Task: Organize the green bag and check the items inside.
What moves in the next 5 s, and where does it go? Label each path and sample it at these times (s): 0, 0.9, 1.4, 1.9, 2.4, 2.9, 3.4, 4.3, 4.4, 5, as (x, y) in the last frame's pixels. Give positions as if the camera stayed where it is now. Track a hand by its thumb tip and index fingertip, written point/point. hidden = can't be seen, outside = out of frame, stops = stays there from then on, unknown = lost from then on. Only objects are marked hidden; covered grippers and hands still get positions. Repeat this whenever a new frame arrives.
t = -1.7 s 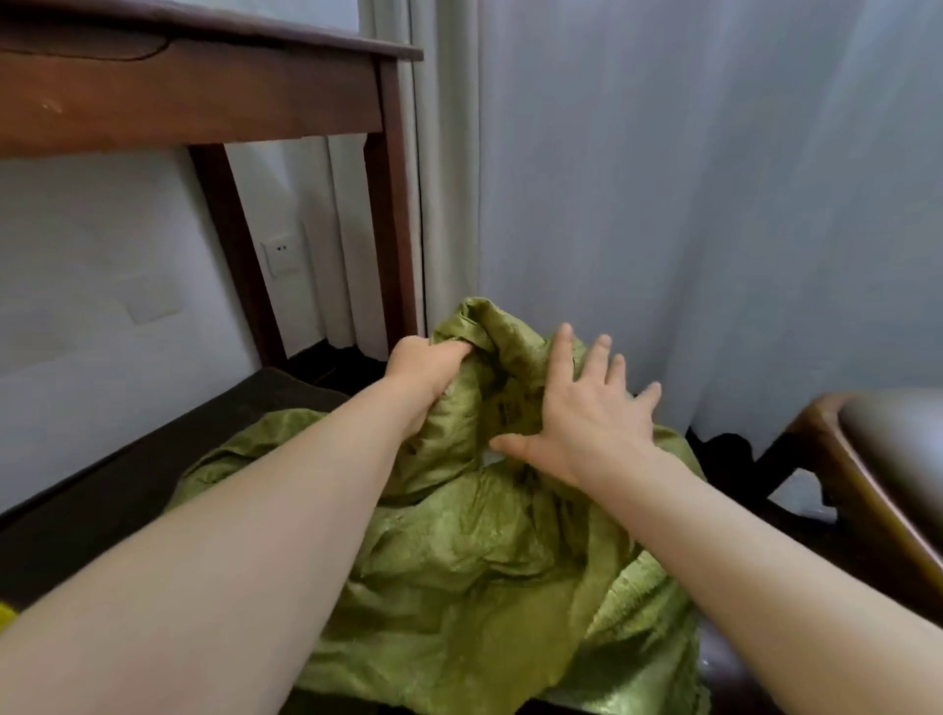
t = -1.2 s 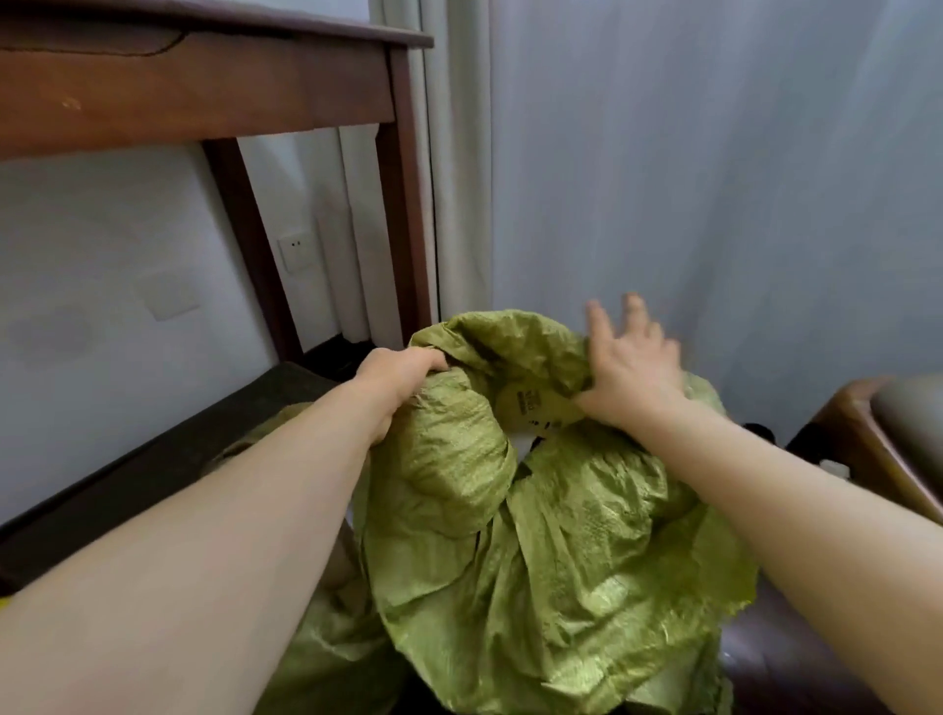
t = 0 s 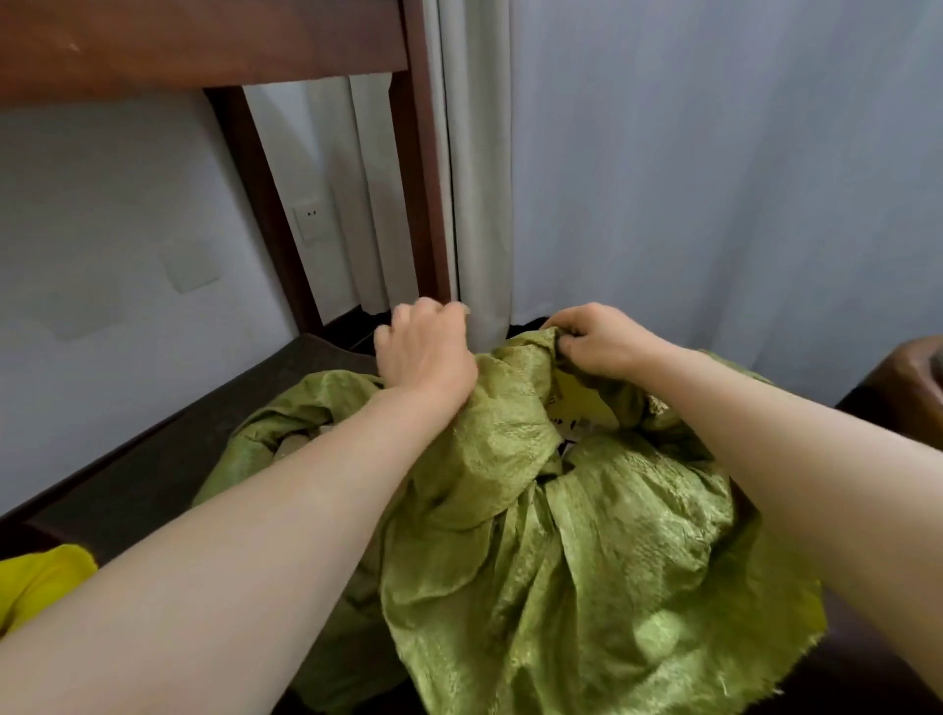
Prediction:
green woven sack: (582, 523) (610, 476) (597, 474) (600, 472) (610, 472) (601, 480) (598, 514) (616, 526) (611, 524) (613, 532)
left hand: (473, 337)/(462, 311) (476, 320)/(489, 340) (418, 373)/(436, 364) (448, 343)/(414, 273) (623, 380)/(640, 366) (582, 381)/(633, 280) (608, 329)/(583, 348) (496, 340)/(503, 373) (485, 339)/(505, 357) (566, 346)/(524, 343)
right hand: (564, 338)/(533, 333) (598, 372)/(679, 449) (668, 327)/(648, 322) (623, 344)/(609, 336) (620, 331)/(637, 353) (674, 413)/(617, 347) (689, 361)/(685, 292) (639, 334)/(650, 316) (553, 346)/(570, 297) (574, 322)/(581, 345)

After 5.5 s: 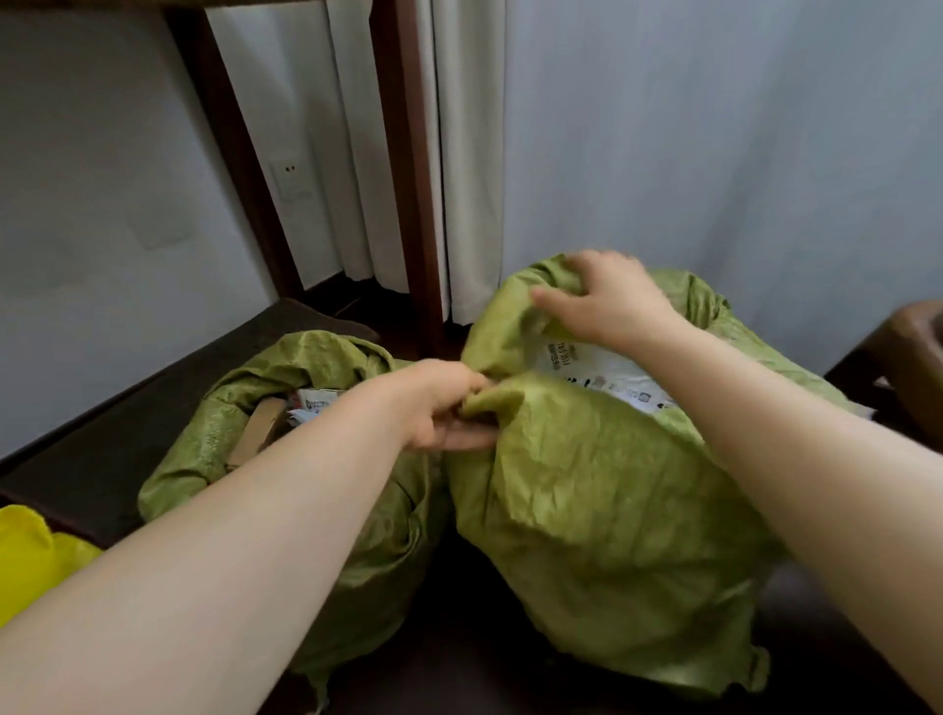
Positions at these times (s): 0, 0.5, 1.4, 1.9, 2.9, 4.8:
green woven sack: (626, 472) (621, 475) (606, 457) (610, 457) (617, 479) (582, 497)
left hand: (503, 397)/(511, 404) (467, 315)/(476, 344) (517, 344)/(524, 342) (510, 366)/(441, 315) (643, 383)/(706, 285) (503, 408)/(427, 359)
right hand: (528, 284)/(560, 275) (613, 395)/(586, 369) (634, 339)/(630, 366) (650, 364)/(602, 363) (728, 425)/(704, 404) (708, 378)/(700, 409)

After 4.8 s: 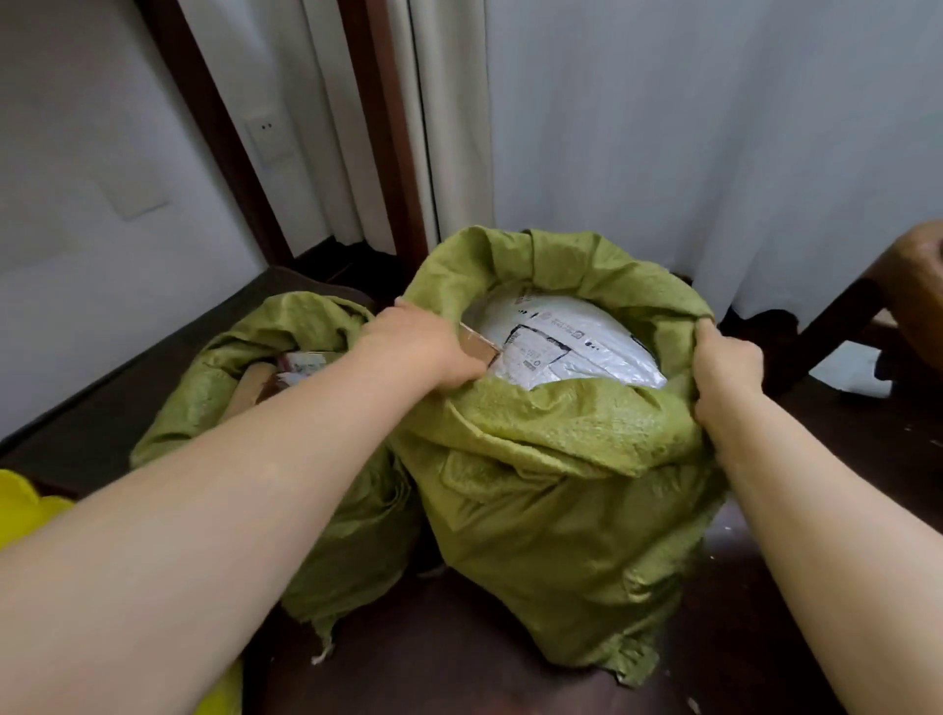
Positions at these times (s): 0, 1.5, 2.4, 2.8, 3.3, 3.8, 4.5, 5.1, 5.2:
green woven sack: (567, 442) (555, 443) (558, 435) (580, 438) (576, 440) (579, 480) (548, 448) (551, 428) (549, 419)
left hand: (484, 357)/(406, 311) (452, 348)/(393, 277) (434, 305)/(435, 325) (422, 300)/(415, 319) (427, 314)/(431, 302) (545, 495)/(566, 436) (469, 377)/(400, 385) (449, 383)/(444, 366) (441, 390)/(446, 367)
right hand: (697, 317)/(689, 349) (545, 354)/(582, 320) (464, 241)/(484, 260) (495, 266)/(498, 271) (509, 237)/(524, 244) (624, 386)/(722, 298) (625, 331)/(672, 378) (641, 356)/(664, 381) (645, 355)/(656, 381)

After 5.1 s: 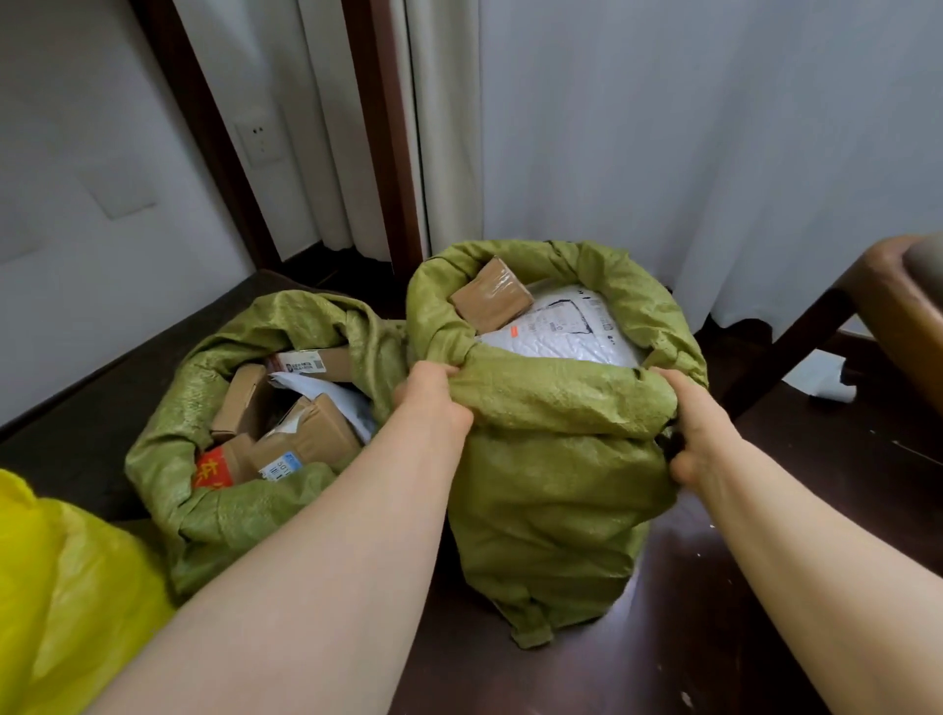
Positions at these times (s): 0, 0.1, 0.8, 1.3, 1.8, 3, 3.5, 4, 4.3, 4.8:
green woven sack: (553, 427) (551, 418) (538, 413) (536, 410) (541, 415) (544, 411) (566, 411) (565, 426) (565, 424) (534, 432)
left hand: (454, 383)/(447, 367) (445, 390)/(450, 367) (514, 375)/(535, 392) (649, 430)/(599, 333) (505, 346)/(443, 307) (427, 277)/(413, 297) unknown
right hand: (638, 357)/(657, 383) (642, 356)/(649, 383) (623, 398)/(616, 370) (610, 335)/(629, 312) (624, 301)/(668, 282) (505, 255)/(507, 258) (525, 243)/(551, 234) (616, 279)/(631, 293) (586, 295)/(634, 296) (649, 388)/(634, 385)

